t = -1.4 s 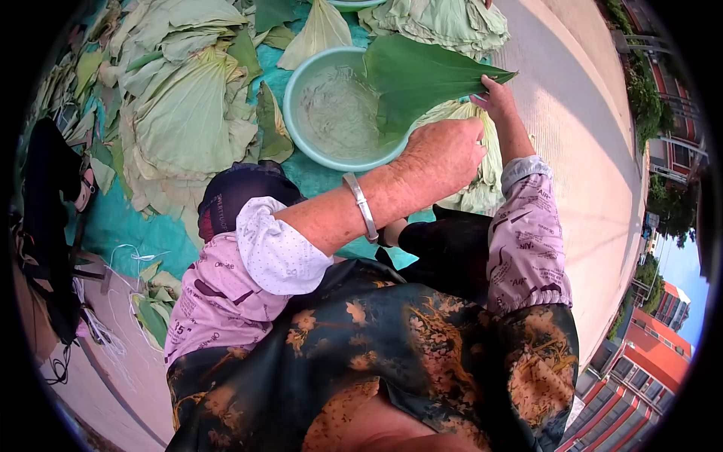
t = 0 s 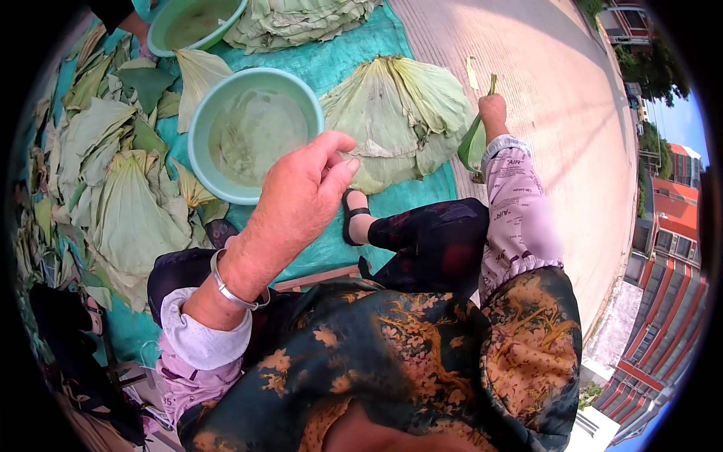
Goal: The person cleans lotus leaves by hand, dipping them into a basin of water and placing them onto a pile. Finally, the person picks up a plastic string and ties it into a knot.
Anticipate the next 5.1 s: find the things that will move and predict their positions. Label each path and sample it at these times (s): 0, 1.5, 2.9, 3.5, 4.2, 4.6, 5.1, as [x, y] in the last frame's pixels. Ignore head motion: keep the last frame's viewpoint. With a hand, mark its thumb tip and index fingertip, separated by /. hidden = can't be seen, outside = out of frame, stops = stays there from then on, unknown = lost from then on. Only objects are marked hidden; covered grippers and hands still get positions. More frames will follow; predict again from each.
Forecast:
dark green lotus leaf with pale underside: [474, 140] [443, 92] hidden hidden [440, 91] stops
yellowish olive lotus leaf: [194, 190] [194, 190] [194, 190] [181, 177] [182, 203] [319, 195] [331, 186]
left hand: [350, 167]/[349, 152] [357, 138]/[352, 126] [222, 297]/[222, 292] [204, 175]/[199, 175] [118, 195]/[123, 167] [259, 159]/[256, 130] [282, 152]/[295, 129]
right hand: [485, 98]/[487, 101] [378, 65]/[377, 63] [388, 128]/[383, 119] [372, 127]/[369, 119] [230, 137]/[200, 60] [272, 147]/[271, 108] [296, 129]/[299, 98]

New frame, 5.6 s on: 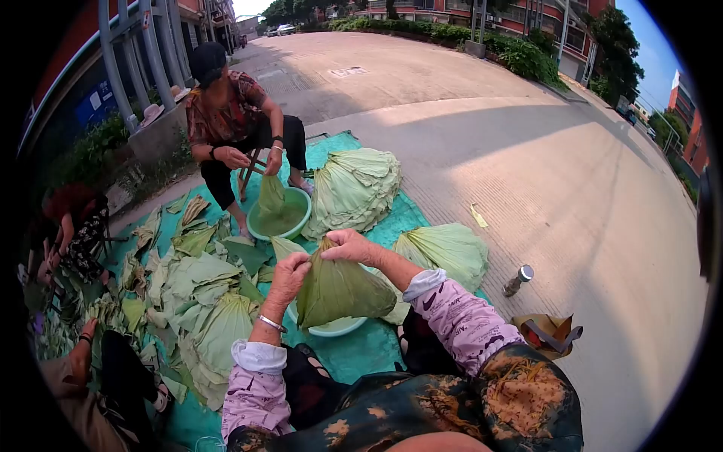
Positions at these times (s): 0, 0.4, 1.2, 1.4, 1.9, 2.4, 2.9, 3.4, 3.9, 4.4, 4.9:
yellowish olive lotus leaf: [339, 290] [324, 305] [308, 307] [311, 308] [321, 320] [322, 273] [327, 294] [329, 283] [335, 282] [331, 292] [323, 292]
left hand: [308, 264]/[309, 261] [299, 273]/[296, 273] [278, 298]/[277, 297] [284, 289]/[282, 288] [314, 301]/[309, 291] [308, 308]/[307, 301] [318, 316]/[319, 311] [321, 325]/[320, 316] [321, 328]/[321, 318] [324, 325]/[325, 318] [332, 325]/[333, 318]
right hand: [325, 256]/[325, 253] [311, 263]/[307, 260] [297, 279]/[297, 273] [306, 275]/[303, 271] [328, 280]/[320, 275] [337, 244]/[335, 241] [336, 283]/[335, 278] [337, 309]/[335, 304] [341, 315]/[336, 307] [338, 316]/[338, 312] [334, 274]/[334, 275]

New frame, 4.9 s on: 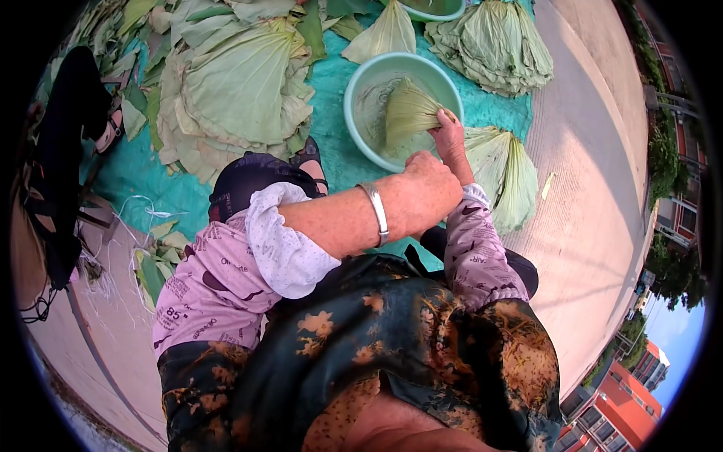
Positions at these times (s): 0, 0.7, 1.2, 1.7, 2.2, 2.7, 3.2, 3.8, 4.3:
yellowish olive lotus leaf: [409, 113] [409, 106] [445, 101] [470, 120] [488, 127] [472, 121] [467, 113] [477, 118] [482, 113]
left hand: [423, 202]/[429, 193] [423, 195]/[427, 187] [438, 150]/[438, 143] [462, 94]/[469, 79] [471, 113]/[475, 103] [465, 101]/[465, 89] [470, 86]/[467, 71] [448, 80]/[451, 74] [455, 82]/[461, 71]
right hand: [441, 110]/[436, 106] [441, 123]/[440, 121] [466, 112]/[467, 105] [487, 117]/[486, 107] [498, 118]/[496, 104] [502, 121]/[499, 105] [506, 116]/[503, 114] [518, 109]/[515, 104] [525, 107]/[522, 101]

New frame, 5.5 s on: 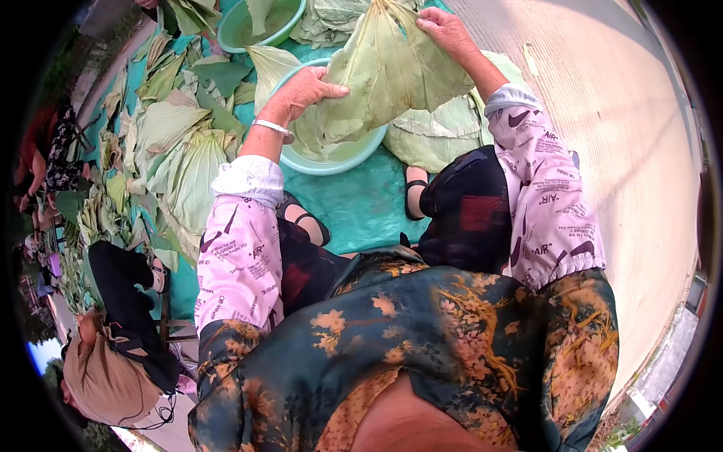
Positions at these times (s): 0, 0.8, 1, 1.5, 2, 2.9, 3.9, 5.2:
yellowish olive lotus leaf: [386, 73] [449, 103] [448, 98] [449, 109] [441, 115] [452, 112] [457, 115] [456, 115]
left hand: [350, 89]/[348, 81] [405, 123]/[398, 115] [408, 119]/[402, 115] [407, 114]/[406, 107] [417, 150]/[411, 130] [431, 149]/[420, 114] [458, 137]/[461, 98] [460, 137]/[475, 106]
right hand: [418, 21]/[420, 18] [484, 77]/[486, 76] [483, 77]/[486, 75] [430, 114]/[438, 89] [423, 119]/[435, 92] [428, 119]/[436, 94] [507, 129]/[506, 132] [516, 132]/[518, 134]

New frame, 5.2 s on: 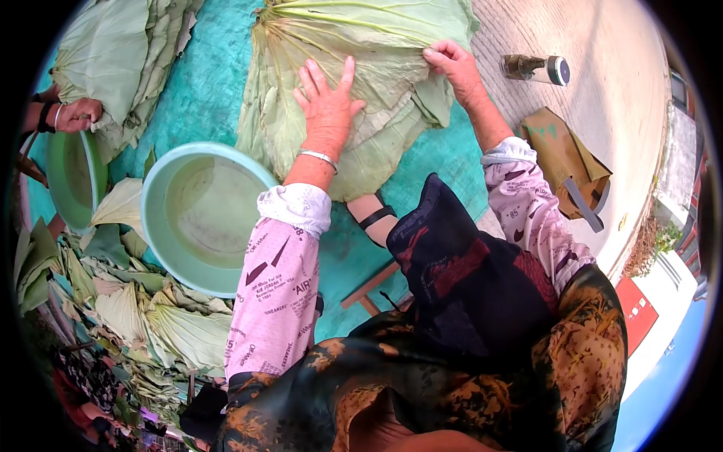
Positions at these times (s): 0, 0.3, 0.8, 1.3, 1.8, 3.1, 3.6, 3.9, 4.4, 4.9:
yellowish olive lotus leaf: [337, 85] [337, 85] [338, 83] [340, 78] [340, 81] [337, 80] [334, 83] [304, 107] [288, 147] [288, 147]
right hand: [426, 53]/[429, 51] [428, 55]/[430, 53] [421, 52]/[421, 49] [415, 46]/[417, 46] [426, 50]/[428, 47] [398, 53]/[390, 47] [428, 49]/[427, 39] [383, 61]/[385, 51] [383, 49]/[386, 37] [401, 54]/[394, 34]

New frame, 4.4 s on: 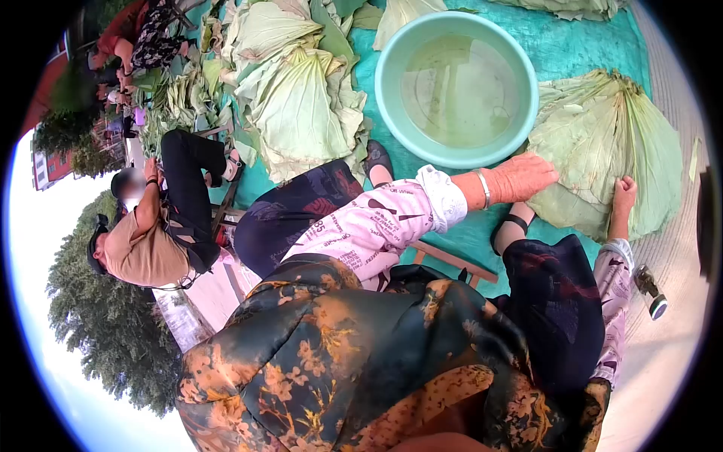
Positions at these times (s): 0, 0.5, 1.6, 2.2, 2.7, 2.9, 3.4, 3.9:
bunch of pale green lotus leaves: [296, 104] [296, 104] [320, 97] [276, 108] [235, 124] [333, 135] [369, 167] [320, 135]
folded gray-green lotus leaf with bright green edge: hidden hidden hidden hidden [284, 117] [379, 153] [419, 157] [412, 143]
left hand: [537, 187]/[550, 180] [303, 94]/[300, 84] [309, 95]/[296, 85] [276, 114]/[267, 100] [270, 111]/[253, 62] [357, 146]/[332, 62] [386, 169]/[402, 109] [312, 108]/[327, 89]
right hand: [618, 178]/[624, 176] [635, 194]/[641, 183] [500, 138]/[500, 94] [492, 154]/[492, 113] [278, 99]/outside [375, 86]/[368, 44] [421, 112]/[406, 85] [435, 69]/[430, 52]

